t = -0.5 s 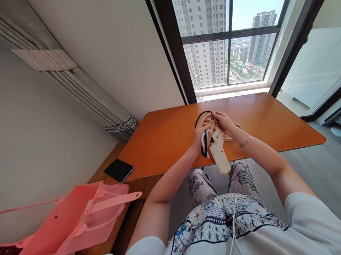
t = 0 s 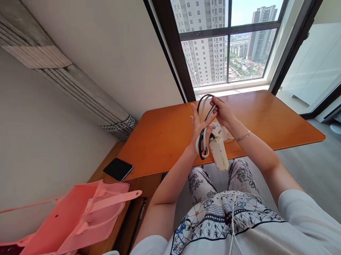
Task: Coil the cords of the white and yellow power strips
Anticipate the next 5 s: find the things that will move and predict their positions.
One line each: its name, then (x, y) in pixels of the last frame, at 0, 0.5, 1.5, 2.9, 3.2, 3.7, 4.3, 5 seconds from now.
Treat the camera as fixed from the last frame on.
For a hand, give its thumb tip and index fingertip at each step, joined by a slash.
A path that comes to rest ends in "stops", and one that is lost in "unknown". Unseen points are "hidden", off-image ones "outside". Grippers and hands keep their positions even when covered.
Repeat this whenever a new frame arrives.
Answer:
yellowish power strip with black cord: (219, 153) (221, 144) (208, 130) (212, 134) (211, 134) (213, 135) (229, 142) (224, 129)
white power strip with white cord: (220, 133) (219, 140) (211, 128) (216, 138) (215, 138) (215, 140) (222, 145) (217, 131)
left hand: (213, 125)/(217, 120) (200, 116)/(196, 112) (203, 120)/(197, 106) (214, 122)/(208, 122) (208, 120)/(208, 109) (208, 113)/(211, 109) (220, 128)/(215, 99) (217, 128)/(210, 102)
right hand: (210, 93)/(212, 102) (209, 120)/(206, 118) (210, 130)/(207, 131) (217, 120)/(217, 121) (217, 122)/(218, 113) (214, 125)/(213, 123) (216, 113)/(216, 114) (222, 84)/(219, 88)

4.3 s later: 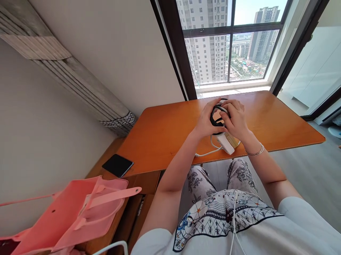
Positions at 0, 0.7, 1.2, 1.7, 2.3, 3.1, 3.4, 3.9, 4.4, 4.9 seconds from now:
yellowish power strip with black cord: (232, 140) (227, 128) (236, 120) (232, 126) (224, 136) (222, 137) (222, 139) (216, 126) stops
white power strip with white cord: (225, 143) (219, 129) (228, 121) (225, 128) (216, 140) (215, 141) (215, 145) (219, 137) (221, 130) (217, 131)
left hand: (223, 127)/(219, 97) (220, 127)/(213, 100) (214, 138)/(213, 139) (192, 110)/(192, 116) (201, 90)/(197, 93) (214, 107)/(211, 103) (218, 106)/(215, 105) (213, 100)/(212, 102) (207, 89)/(208, 95) (208, 92)/(206, 90)
right hand: (220, 112)/(219, 112) (227, 82)/(223, 86) (245, 74)/(237, 78) (242, 85)/(236, 89) (214, 120)/(212, 120) (218, 106)/(216, 105) (220, 106)/(224, 99) (255, 102)/(248, 101) (211, 157)/(213, 160) (225, 131)/(222, 119)

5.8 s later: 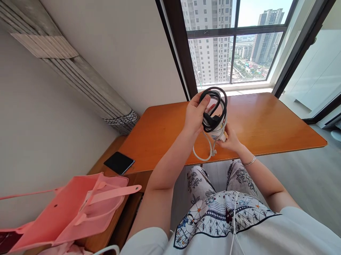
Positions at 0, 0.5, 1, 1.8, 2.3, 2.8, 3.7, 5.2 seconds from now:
yellowish power strip with black cord: (216, 126) (219, 126) (222, 125) (204, 132) (155, 133) (154, 130) (145, 136) (145, 136)
white power strip with white cord: (219, 133) (217, 136) (218, 129) (201, 132) (154, 130) (152, 127) (149, 128) (149, 128)
left hand: (207, 93)/(207, 94) (197, 111)/(206, 116) (214, 134)/(214, 125) (205, 140)/(197, 131) (160, 130)/(148, 130) (163, 131)/(146, 129) (200, 132)/(198, 126) (204, 138)/(205, 137)
right hand: (213, 142)/(218, 119) (214, 136)/(219, 127) (218, 129)/(220, 122) (208, 136)/(209, 129) (217, 143)/(216, 139) (217, 144)/(216, 141) (217, 145)/(215, 143) (217, 145)/(215, 144)

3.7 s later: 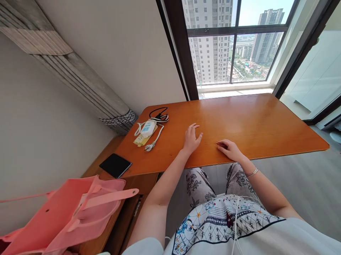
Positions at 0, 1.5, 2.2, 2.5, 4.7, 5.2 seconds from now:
yellowish power strip with black cord: (143, 137) (143, 137) (143, 137) (143, 137) (152, 129) (178, 127)
white power strip with white cord: (148, 129) (148, 129) (148, 129) (148, 129) (147, 128) (173, 125)
left hand: (200, 133)/(198, 127) (204, 140)/(205, 139) (204, 140)/(205, 139) (204, 140)/(205, 139) (152, 134)/(139, 130) (176, 133)/(167, 124)
right hand: (218, 147)/(216, 145) (217, 147)/(215, 146) (217, 148)/(215, 146) (217, 148)/(215, 147) (217, 149)/(214, 147) (218, 141)/(216, 135)

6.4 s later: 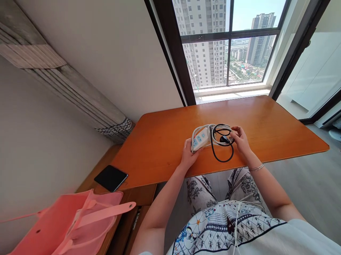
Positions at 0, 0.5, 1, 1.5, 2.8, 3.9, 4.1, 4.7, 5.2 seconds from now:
yellowish power strip with black cord: (204, 141) (205, 144) (192, 133) (184, 132) (184, 131) (192, 127) (192, 128) (184, 133) (198, 140)
white power strip with white cord: (200, 139) (202, 143) (185, 133) (178, 132) (171, 138) stops
left hand: (201, 147)/(196, 136) (201, 150)/(198, 138) (189, 140)/(180, 131) (182, 136)/(175, 132) (184, 135)/(182, 130) (188, 127)/(190, 124) (187, 129)/(188, 125) (182, 134)/(182, 130) (195, 143)/(195, 137)
right hand: (232, 131)/(232, 129) (230, 123)/(227, 125) (247, 117)/(251, 111) (257, 128)/(258, 128) (256, 133)/(252, 132) (213, 131)/(211, 129) (211, 131)/(211, 131) (230, 113)/(229, 113) (248, 106)/(248, 106)

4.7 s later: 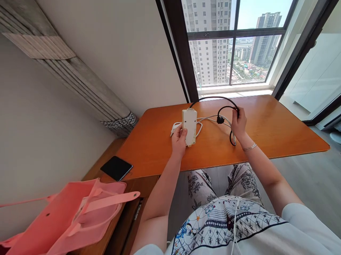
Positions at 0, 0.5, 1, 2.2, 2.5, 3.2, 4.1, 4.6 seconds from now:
yellowish power strip with black cord: (189, 127) (202, 134) (201, 135) (169, 131) (175, 133) (193, 136) (209, 150) (204, 147)
left hand: (186, 128)/(186, 124) (199, 137)/(198, 132) (198, 137)/(198, 133) (164, 131)/(165, 133) (170, 134)/(171, 132) (189, 139)/(188, 133) (210, 127)/(214, 131) (168, 104)/(183, 108)
right hand: (234, 110)/(232, 109) (251, 104)/(252, 103) (238, 109)/(244, 108) (286, 103)/(279, 113) (267, 109)/(265, 122) (225, 129)/(223, 133) (225, 107)/(220, 107) (224, 136)/(219, 132)

